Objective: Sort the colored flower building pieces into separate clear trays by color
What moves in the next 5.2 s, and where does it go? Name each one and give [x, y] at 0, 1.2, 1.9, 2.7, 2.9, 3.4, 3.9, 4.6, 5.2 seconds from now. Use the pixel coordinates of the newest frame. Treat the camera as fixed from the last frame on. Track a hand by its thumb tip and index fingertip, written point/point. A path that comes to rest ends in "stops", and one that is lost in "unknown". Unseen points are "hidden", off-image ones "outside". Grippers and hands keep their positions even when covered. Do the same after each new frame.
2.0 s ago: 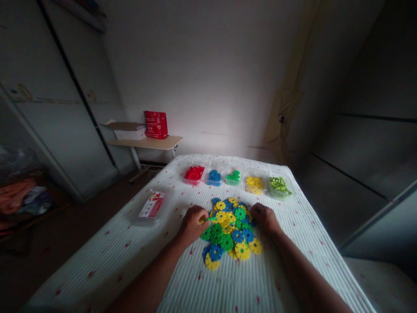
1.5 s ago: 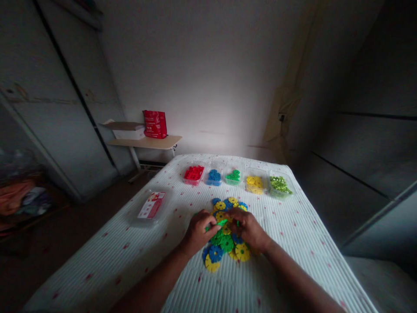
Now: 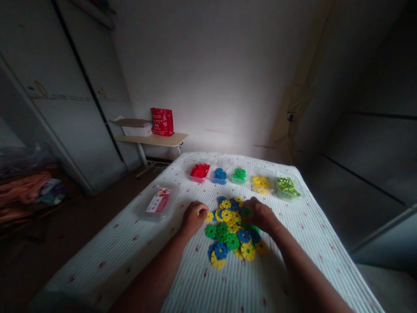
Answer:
green flower piece: [245, 211] [226, 219] [226, 224] hidden hidden hidden hidden hidden hidden
yellow flower piece: [208, 217] [208, 217] [208, 217] [208, 217] [206, 214] [206, 216] [208, 214] [209, 209] [203, 203]
left hand: [205, 211]/[208, 212] [205, 211]/[207, 212] [204, 211]/[208, 213] [205, 212]/[209, 213] [205, 219]/[210, 210] [206, 223]/[209, 215] [208, 221]/[209, 214] [208, 218]/[210, 205] [200, 202]/[204, 202]
right hand: [246, 218]/[243, 207] [225, 226]/[217, 219] [229, 232]/[224, 225] [268, 206]/[266, 208] stops

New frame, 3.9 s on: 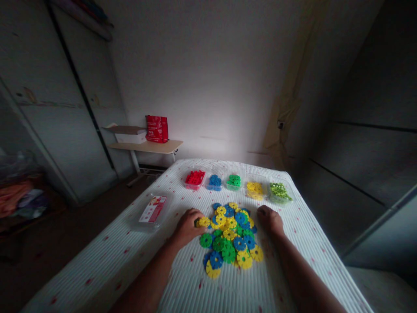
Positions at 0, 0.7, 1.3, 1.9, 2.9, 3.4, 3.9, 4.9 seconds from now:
yellow flower piece: [203, 222] [204, 217] [198, 211] [223, 222] hidden hidden hidden hidden
left hand: [203, 229]/[204, 222] [203, 225]/[205, 212] [195, 209]/[199, 209] [219, 229]/[224, 216] [204, 211]/[205, 208] [232, 257]/[238, 236] [221, 229]/[220, 232] [214, 223]/[213, 227]
right hand: [261, 213]/[258, 214] [260, 212]/[258, 215] [261, 212]/[258, 214] [239, 211]/[238, 215] [265, 198]/[262, 199] [265, 223]/[260, 221] [242, 226]/[237, 224] [251, 214]/[249, 216]

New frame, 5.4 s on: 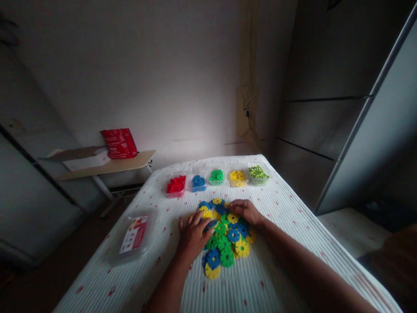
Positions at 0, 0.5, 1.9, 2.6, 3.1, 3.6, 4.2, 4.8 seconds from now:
green flower piece: hidden hidden [243, 212] [240, 218] [239, 219] [240, 210] [243, 204] [248, 201]
right hand: [233, 208]/[230, 209] [243, 201]/[242, 201] [247, 212]/[245, 211] [242, 223]/[236, 219] [244, 225]/[240, 221] [244, 214]/[241, 208] [244, 205]/[246, 206] [248, 203]/[250, 204]

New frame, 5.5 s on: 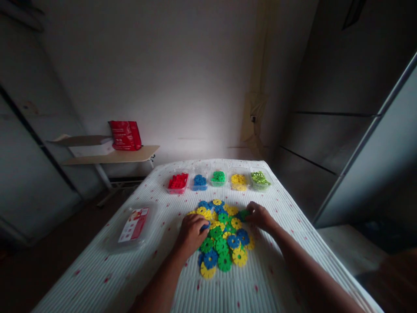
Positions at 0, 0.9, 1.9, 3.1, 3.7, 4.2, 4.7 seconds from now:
yellow flower piece: hidden hidden [197, 221] [212, 212] hidden hidden hidden
left hand: [206, 230]/[209, 227] [205, 228]/[208, 226] [189, 218]/[194, 211] [210, 211]/[211, 206] [219, 187]/[219, 182] [185, 214]/[189, 211] [186, 214]/[190, 212]
right hand: [249, 218]/[248, 214] [235, 189]/[235, 186] [254, 208]/[250, 207] [255, 206]/[251, 206] [255, 206]/[251, 206] [252, 207]/[248, 207] [246, 211]/[245, 214]

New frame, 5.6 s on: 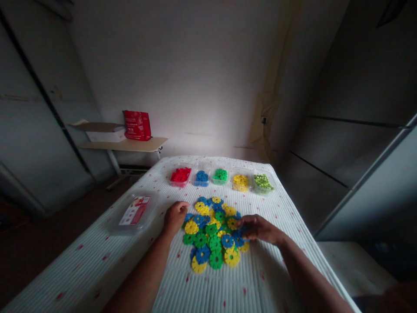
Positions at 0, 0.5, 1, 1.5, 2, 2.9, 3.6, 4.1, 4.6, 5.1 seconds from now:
blue flower piece: [238, 236] [237, 235] [224, 202] hidden hidden hidden hidden hidden hidden hidden
blue flower piece: [190, 218] [190, 218] [190, 218] [190, 218] [189, 217] [187, 213] [196, 217] [196, 218] [196, 216] [196, 208]
left hand: [184, 208]/[189, 206] [184, 208]/[189, 206] [185, 208]/[189, 206] [184, 208]/[189, 206] [187, 217]/[190, 211] [186, 218]/[185, 216] [195, 222]/[199, 217] [195, 223]/[199, 217] [194, 224]/[197, 215] [195, 209]/[193, 207]
right hand: [246, 238]/[237, 228] [242, 245]/[239, 237] [223, 202]/[225, 197] [225, 191]/[225, 191] [252, 206]/[249, 206] stops

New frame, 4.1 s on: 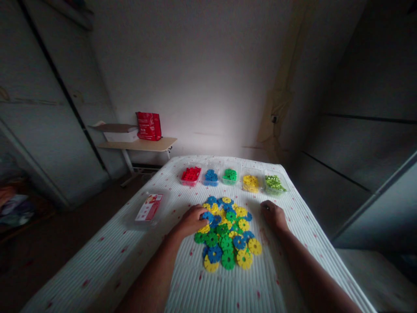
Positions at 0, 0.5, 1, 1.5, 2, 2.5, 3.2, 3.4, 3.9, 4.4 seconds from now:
blue flower piece: [207, 217] [206, 215] [207, 207] hidden hidden hidden hidden hidden hidden hidden
yellow flower piece: hidden hidden hidden [204, 206] [204, 206] [201, 205] [199, 223] [198, 224] [196, 224] [235, 190]
left hand: [207, 222]/[210, 217] [205, 222]/[208, 214] [206, 208]/[205, 206] [204, 187]/[205, 183] [205, 206]/[202, 204] [200, 205]/[200, 205] [196, 227]/[201, 221] [196, 228]/[200, 222] [197, 222]/[195, 220] [236, 186]/[235, 185]

